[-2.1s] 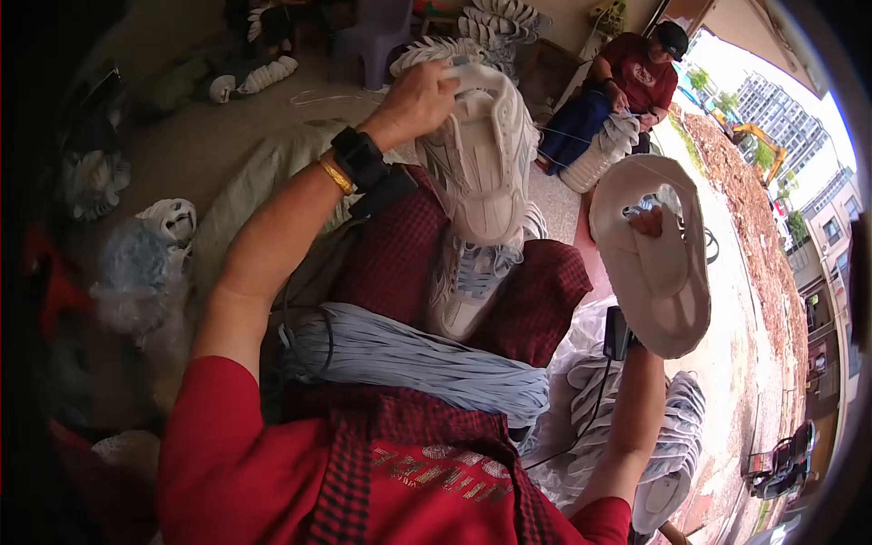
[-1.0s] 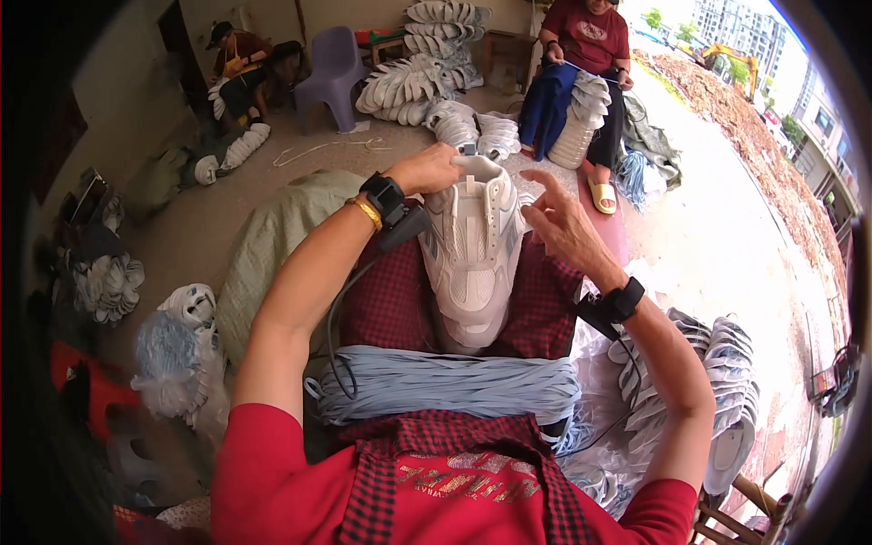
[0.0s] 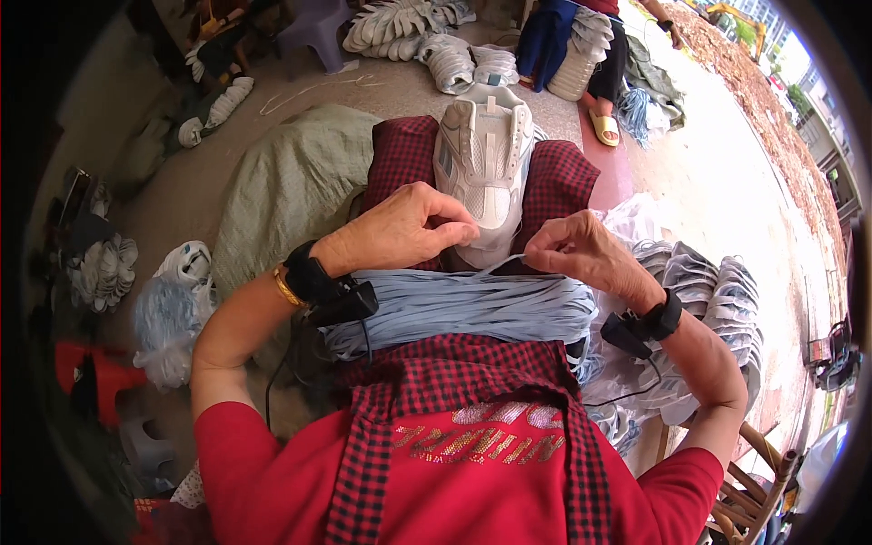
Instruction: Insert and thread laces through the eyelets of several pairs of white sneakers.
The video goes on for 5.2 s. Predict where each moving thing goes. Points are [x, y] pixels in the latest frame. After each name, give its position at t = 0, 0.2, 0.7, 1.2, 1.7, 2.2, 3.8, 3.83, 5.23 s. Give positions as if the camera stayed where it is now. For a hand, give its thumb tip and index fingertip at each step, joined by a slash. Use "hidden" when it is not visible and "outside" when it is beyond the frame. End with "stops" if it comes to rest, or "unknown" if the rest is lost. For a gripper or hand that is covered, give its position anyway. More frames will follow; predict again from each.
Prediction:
light blue flat shoelace: [501, 263] [533, 176] [443, 47] [550, 239] [544, 248] [542, 240] [548, 233] [549, 233] [463, 163]
left hand: [470, 236]/[472, 239] [478, 167]/[480, 212] outside/[168, 40] [550, 199]/[540, 202] [495, 188]/[492, 186] [478, 167]/[480, 163] [482, 167]/[484, 161] [483, 166]/[485, 161] [360, 147]/[356, 146]
right hand: [532, 259]/[530, 262] [587, 169]/[584, 186] [652, 180]/[655, 190] [602, 146]/[576, 132] [504, 184]/[501, 184] [508, 174]/[512, 171] [505, 170]/[504, 175] [505, 169]/[504, 175] [526, 184]/[522, 164]

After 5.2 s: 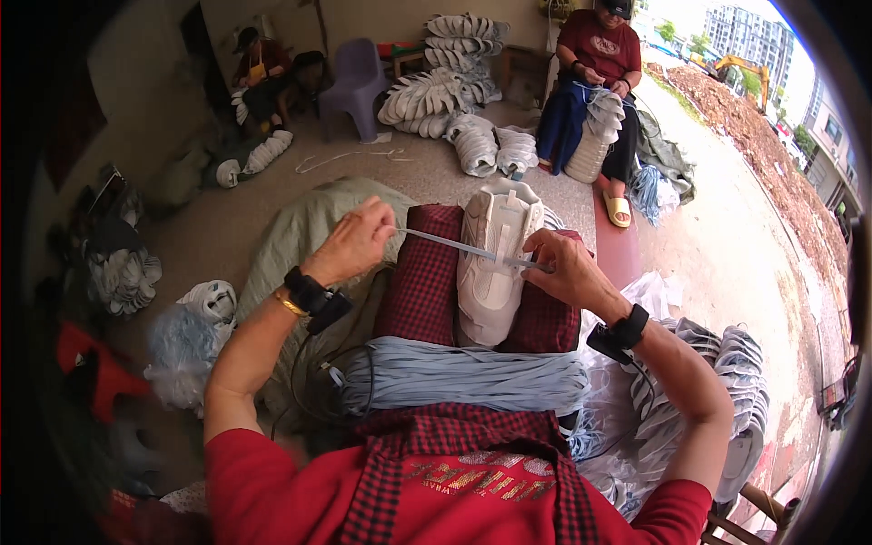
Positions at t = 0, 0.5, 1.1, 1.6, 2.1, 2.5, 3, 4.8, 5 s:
light blue flat shoelace: [477, 252] [368, 260] [518, 262] [498, 255] [504, 261] [497, 268] [459, 308] [495, 267] [496, 266]
left hand: [388, 228]/[385, 227] [93, 237]/[91, 238] [453, 264]/[459, 243] [415, 248]/[417, 243] [166, 258]/[170, 252] [139, 270]/[139, 257] [118, 262]/[114, 251] [468, 264]/[471, 259] [469, 263]/[472, 259]
right hand: [532, 272]/[530, 254] [534, 269]/[539, 275] [591, 253]/[586, 225] [574, 282]/[579, 278] [773, 326]/[773, 328] [841, 379]/[839, 381] unknown

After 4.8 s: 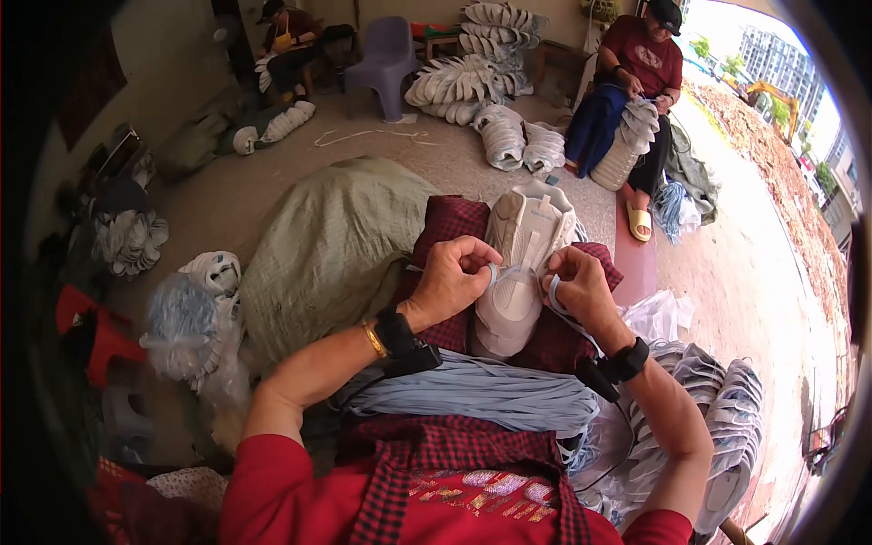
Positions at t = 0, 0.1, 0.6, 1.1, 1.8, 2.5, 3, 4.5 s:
light blue flat shoelace: [519, 272] [519, 272] [522, 271] [520, 266] [517, 266] [539, 272] [542, 274] [551, 295]
left hand: [492, 266]/[495, 261] [493, 266]/[497, 261] [502, 261]/[518, 246] [495, 258]/[512, 254] [500, 259]/[514, 247] [515, 254]/[517, 252] [516, 259]/[535, 239] [547, 227]/[551, 233]
right hand: [544, 279]/[552, 274] [543, 279]/[550, 274] [547, 282]/[552, 255] [555, 281]/[547, 272] [575, 266]/[553, 264] [546, 249]/[555, 254] [554, 248]/[554, 256] [561, 218]/[544, 225]

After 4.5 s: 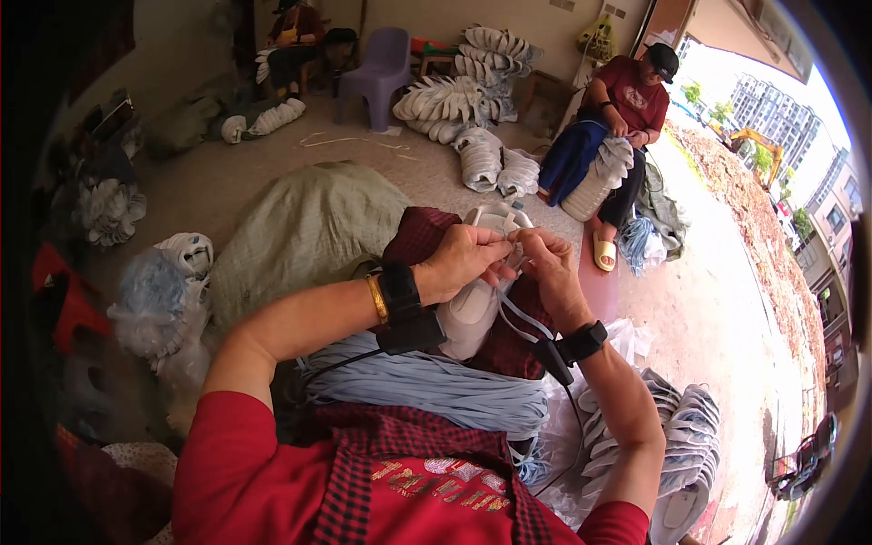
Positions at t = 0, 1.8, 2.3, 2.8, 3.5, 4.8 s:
light blue flat shoelace: [510, 305] [493, 259] [495, 255] [496, 249] [497, 269] [500, 282]
right hand: [526, 234]/[509, 240] [533, 285]/[533, 282] [571, 251]/[566, 221] [521, 203]/[520, 208] [501, 213]/[501, 212] [493, 210]/[491, 206]

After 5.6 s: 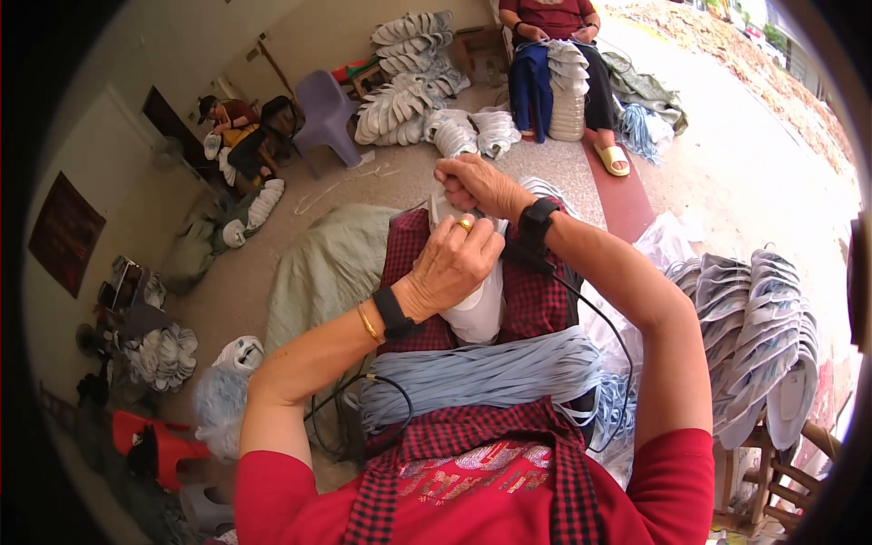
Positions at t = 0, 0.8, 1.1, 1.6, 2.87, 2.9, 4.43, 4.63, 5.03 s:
light blue flat shoelace: [489, 228] [461, 224] [464, 220] [465, 214] [446, 213] [447, 211] [469, 253] [469, 254] [476, 250]
left hand: [485, 252]/[485, 247] [467, 321]/[484, 296] [463, 285]/[467, 269] [459, 256]/[463, 243] [461, 258]/[455, 249] [463, 261]/[458, 251] [429, 254]/[432, 236] [434, 259]/[432, 247] [308, 248]/[311, 239]
right hand: [445, 187]/[442, 184] [402, 109]/[417, 110] [397, 107]/[413, 117] [435, 102]/[451, 127] [378, 76]/[382, 107] [374, 77]/[376, 109] [512, 240]/[505, 225] [513, 250]/[512, 238] [624, 220]/[627, 215]

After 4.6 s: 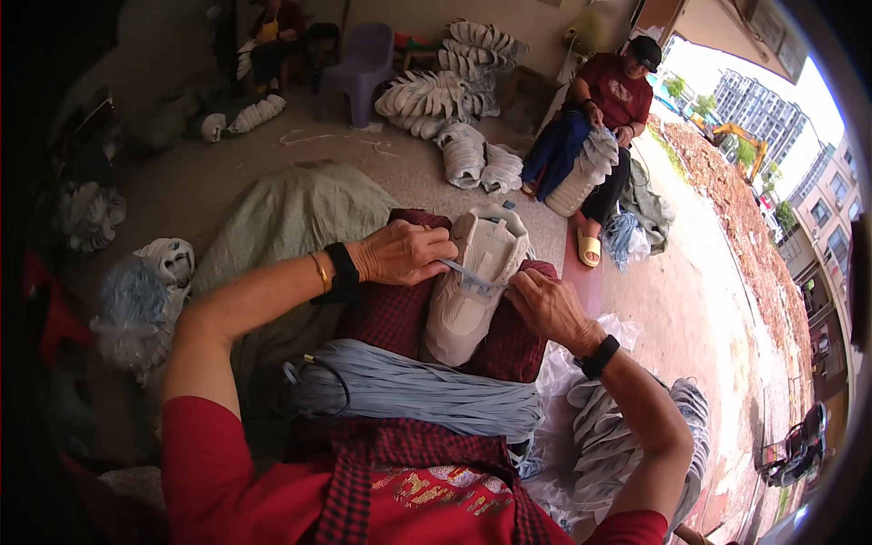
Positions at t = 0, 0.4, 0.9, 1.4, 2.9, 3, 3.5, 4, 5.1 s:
light blue flat shoelace: [473, 279] [487, 280] [465, 279] [512, 316] [478, 290] stops
left hand: [437, 267]/[444, 255] [317, 187]/[326, 180] unknown
right hand: [512, 294]/[517, 285] [608, 315]/[612, 312] [777, 407]/[777, 407] [730, 354]/[730, 345] [507, 288]/[511, 286] [508, 286]/[512, 281] [508, 290]/[500, 280] [498, 271]/[497, 270] [495, 288]/[495, 273]

